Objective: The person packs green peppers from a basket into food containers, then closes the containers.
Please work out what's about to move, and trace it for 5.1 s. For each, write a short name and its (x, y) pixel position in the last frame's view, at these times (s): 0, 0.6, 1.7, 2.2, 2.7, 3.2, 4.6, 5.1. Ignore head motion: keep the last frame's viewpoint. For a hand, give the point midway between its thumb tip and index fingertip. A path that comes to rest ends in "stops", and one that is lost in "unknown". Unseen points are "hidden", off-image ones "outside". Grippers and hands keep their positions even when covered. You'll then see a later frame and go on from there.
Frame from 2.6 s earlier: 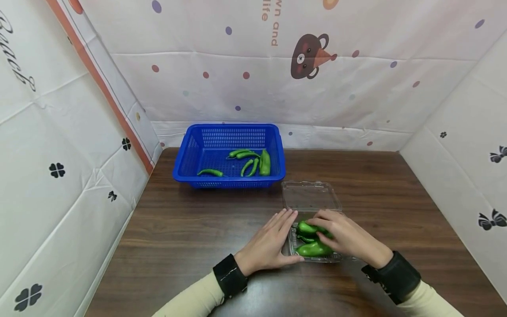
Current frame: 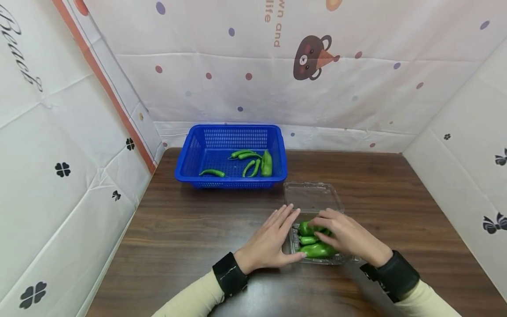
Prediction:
left hand: (304, 234) (293, 216) (252, 187) (233, 177) (219, 172) (208, 167) (199, 168) (200, 168)
right hand: (315, 234) (299, 215) (261, 171) (252, 156) (244, 153) (241, 151) (239, 154) (237, 155)

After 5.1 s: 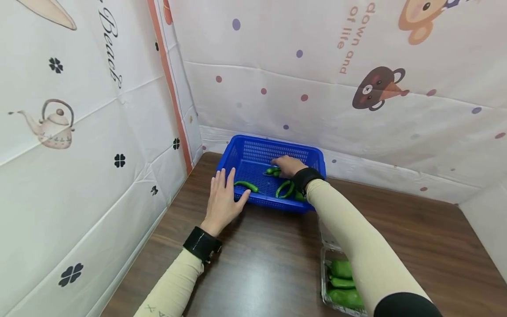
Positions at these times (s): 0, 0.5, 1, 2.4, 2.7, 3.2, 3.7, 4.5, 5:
pair of long green peppers: (276, 172) (277, 172) (276, 173) (274, 170) (273, 168) (275, 164) (281, 168) (296, 176) (307, 184)
right hand: (276, 171) (277, 171) (277, 173) (274, 171) (274, 169) (275, 167) (282, 171) (299, 182) (310, 189)

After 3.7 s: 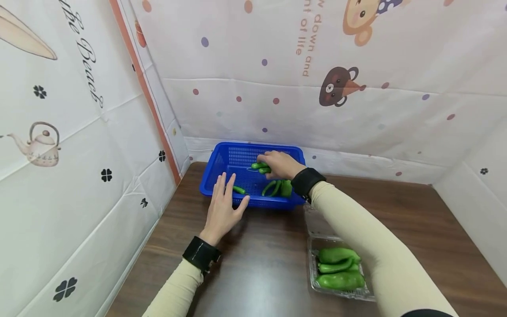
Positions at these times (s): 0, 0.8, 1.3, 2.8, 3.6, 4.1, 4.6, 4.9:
pair of long green peppers: (263, 168) (278, 175) (288, 181) (327, 204) (343, 222) (348, 231) (350, 240) (349, 242)
left hand: (242, 186) (259, 192) (269, 197) (302, 223) (318, 242) unknown
right hand: (262, 170) (277, 179) (287, 184) (326, 208) (342, 224) (347, 235) (350, 243) (348, 246)

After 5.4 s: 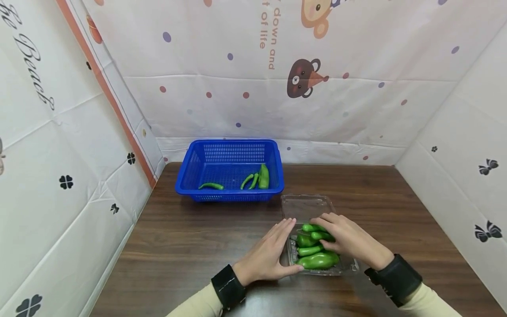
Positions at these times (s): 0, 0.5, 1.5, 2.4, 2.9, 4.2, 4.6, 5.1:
right hand: (318, 235) (316, 238) (315, 239) (316, 237) (307, 221) (254, 178) (250, 177) (247, 176)

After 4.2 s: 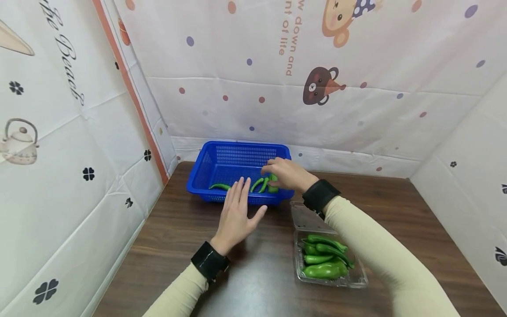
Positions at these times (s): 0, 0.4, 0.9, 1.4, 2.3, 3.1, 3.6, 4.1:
left hand: (258, 194) (246, 188) (238, 184) (230, 181) (218, 179) (215, 181) unknown
right hand: (266, 182) (262, 180) (258, 180) (256, 180) (256, 182) (250, 183) stops

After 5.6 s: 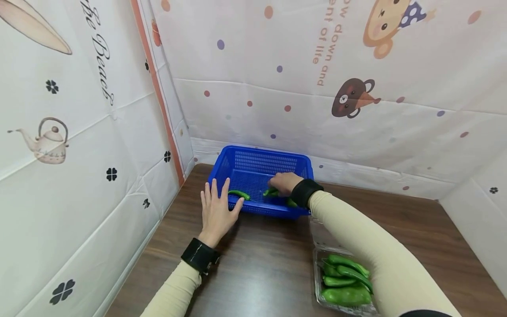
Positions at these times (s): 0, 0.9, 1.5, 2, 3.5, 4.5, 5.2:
pair of small curved green peppers: (272, 191) (276, 187) (290, 189) (301, 191) (341, 223) (353, 251) (348, 263)
left hand: (236, 190) (256, 194) (274, 207) (286, 216) (324, 252) (331, 266) (331, 273)
right hand: (278, 195) (278, 190) (291, 191) (303, 196) (347, 229) (359, 257) (357, 278)

